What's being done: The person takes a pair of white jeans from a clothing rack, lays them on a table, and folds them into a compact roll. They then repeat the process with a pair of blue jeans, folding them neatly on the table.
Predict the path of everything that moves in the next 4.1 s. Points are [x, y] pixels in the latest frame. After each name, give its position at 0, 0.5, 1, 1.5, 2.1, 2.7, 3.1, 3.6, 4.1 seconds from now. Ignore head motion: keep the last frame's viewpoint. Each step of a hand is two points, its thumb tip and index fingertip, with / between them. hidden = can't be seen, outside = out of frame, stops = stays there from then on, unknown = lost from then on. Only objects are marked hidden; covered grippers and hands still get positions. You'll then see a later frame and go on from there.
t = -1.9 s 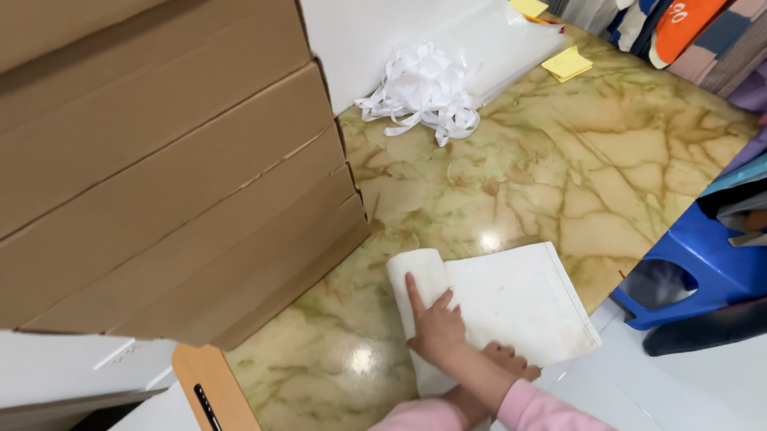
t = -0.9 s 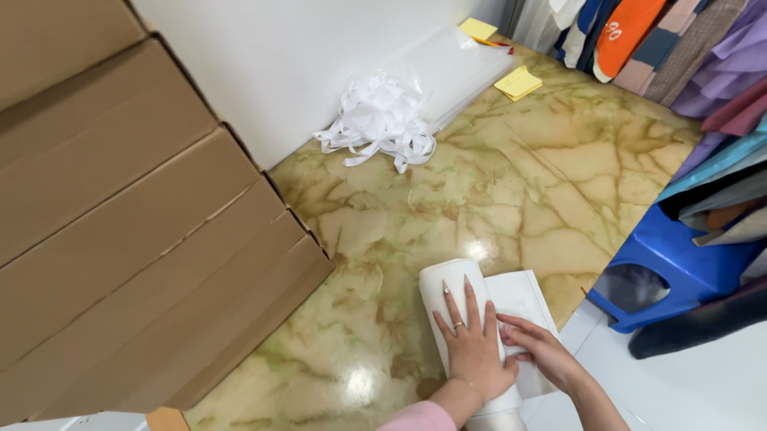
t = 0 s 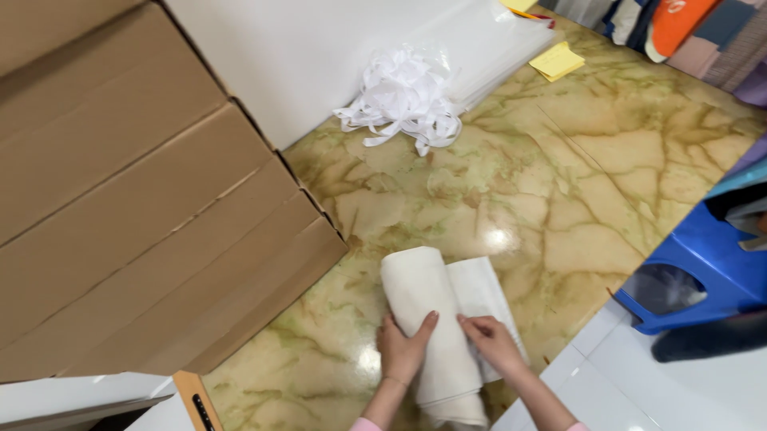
white jeans: [434, 333] [448, 318] [475, 330] [456, 278] [359, 164] [309, 151] [303, 152] [312, 164] [327, 168]
left hand: [436, 315]/[401, 315] [467, 306]/[423, 282] [454, 322]/[440, 305] [452, 301]/[431, 289] [390, 209]/[369, 182] [336, 190]/[320, 163] [343, 188]/[327, 168] [358, 197]/[336, 175] [401, 230]/[384, 197]
right hand: [459, 320]/[454, 327] [477, 307]/[473, 297] [477, 334]/[511, 309] [471, 294]/[486, 278] [369, 166]/[373, 157] [316, 151]/[321, 146] [280, 126]/[267, 110] [293, 162]/[278, 152] [512, 146]/[490, 139]

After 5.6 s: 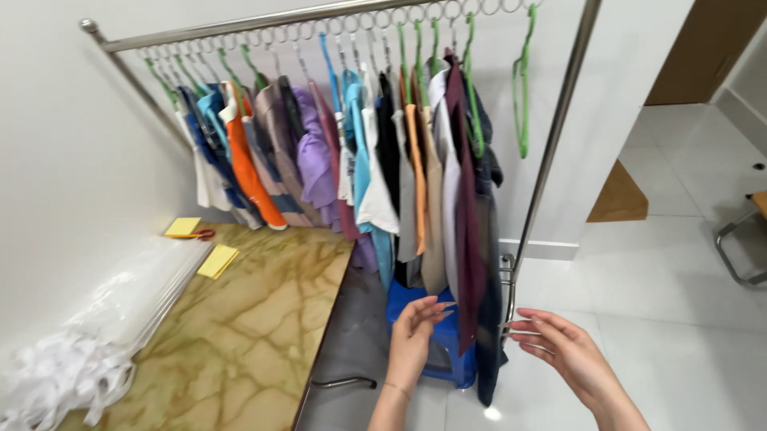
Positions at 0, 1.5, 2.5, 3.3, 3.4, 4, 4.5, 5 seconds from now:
faded blue jeans: [488, 263] [483, 152] [510, 211] [553, 301] [544, 296] [504, 243] [482, 193] [482, 224]
green plastic hanger: [472, 102] [479, 101] [528, 148] [575, 240] [588, 235] [537, 140] [503, 102] [505, 101]
left hand: [427, 323]/[436, 301] [478, 187]/[474, 147] [541, 254]/[541, 218] [541, 296]/[535, 294] [519, 291]/[515, 296] [485, 249]/[479, 250] [454, 197]/[448, 205] [455, 213]/[454, 217]
right hand: [533, 321]/[517, 313] [476, 91]/[473, 89] [528, 137]/[521, 131] [574, 219]/[561, 236] [594, 202]/[577, 222] [526, 122]/[523, 133] [500, 86]/[498, 96] [526, 187]/[514, 174]

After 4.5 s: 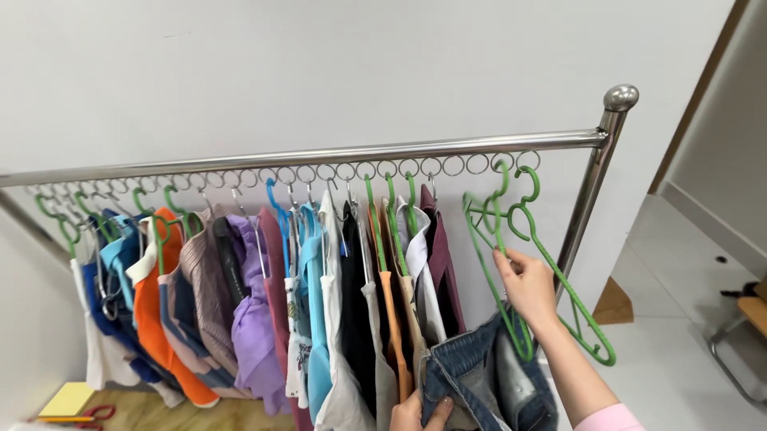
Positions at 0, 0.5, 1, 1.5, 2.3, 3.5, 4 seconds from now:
faded blue jeans: [485, 383] outside outside outside hidden hidden hidden
left hand: [450, 394]/[442, 405] outside outside unknown
right hand: [496, 250]/[493, 257] [543, 377]/[524, 356] outside outside outside outside unknown

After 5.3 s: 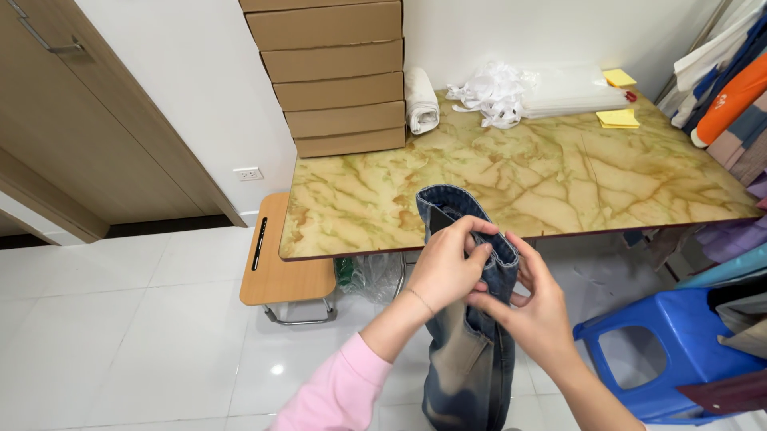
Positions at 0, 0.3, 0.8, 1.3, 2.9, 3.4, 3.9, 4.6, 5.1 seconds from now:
faded blue jeans: [470, 323] [480, 323] [530, 306] [529, 306] [470, 129] [474, 214] [474, 211] [484, 217] [481, 217]
left hand: [489, 250]/[498, 235] [434, 247]/[408, 203] [500, 241]/[492, 215] [548, 249]/[571, 222] [277, 78]/[267, 64] unknown
right hand: [468, 299]/[509, 234] [525, 278]/[545, 235] [621, 239]/[628, 194] [574, 288]/[648, 250] unknown

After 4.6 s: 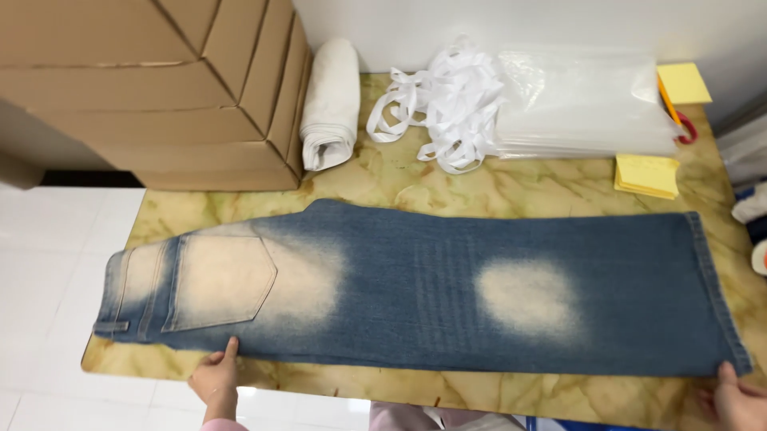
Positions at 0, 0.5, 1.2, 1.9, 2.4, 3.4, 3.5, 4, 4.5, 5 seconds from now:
left hand: [235, 335]/[227, 353] [235, 356]/[239, 364] [365, 300]/[343, 268] [370, 309]/[345, 273] [558, 300]/[554, 263] [522, 343]/[511, 291] [534, 349]/[521, 295] [529, 349]/[519, 302] [222, 322]/[202, 294] [283, 269]/[273, 235]
right hand: [728, 354]/[731, 375] [722, 344]/[711, 359] [385, 277]/[385, 244] [690, 259]/[705, 234] [712, 225]/[725, 232] [553, 282]/[564, 252] [515, 313]/[511, 283] [596, 295]/[623, 263] [445, 266]/[456, 235] [304, 256]/[299, 227]

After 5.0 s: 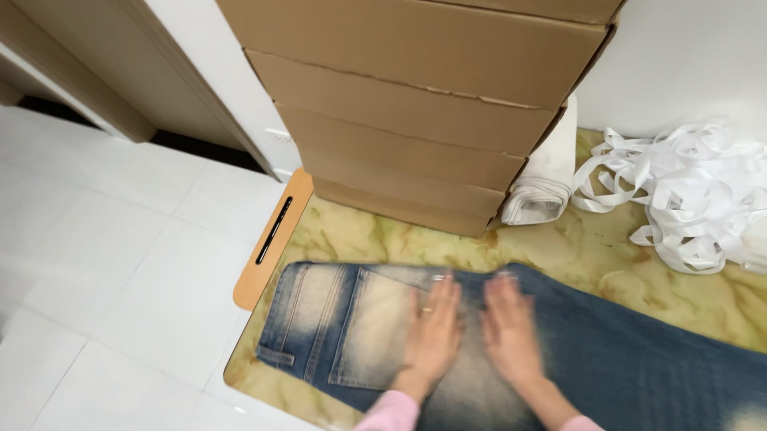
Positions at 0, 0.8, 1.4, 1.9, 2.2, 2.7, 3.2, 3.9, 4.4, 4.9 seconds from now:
faded blue jeans: [575, 365] [575, 365] [575, 365] [575, 365] [575, 365] [575, 365] [575, 365] [574, 369] [577, 362] [549, 338]
left hand: [459, 325]/[457, 284] [503, 356]/[491, 318] [558, 409]/[543, 356] outside outside outside [378, 403]/[360, 366] [294, 344]/[292, 350] [408, 409]/[393, 381] [407, 371]/[412, 363]
right hand: [482, 316]/[486, 283] [499, 352]/[501, 316] outside outside outside outside [589, 404]/[596, 365] [585, 399]/[595, 368] [585, 392]/[596, 363] [369, 303]/[398, 264]

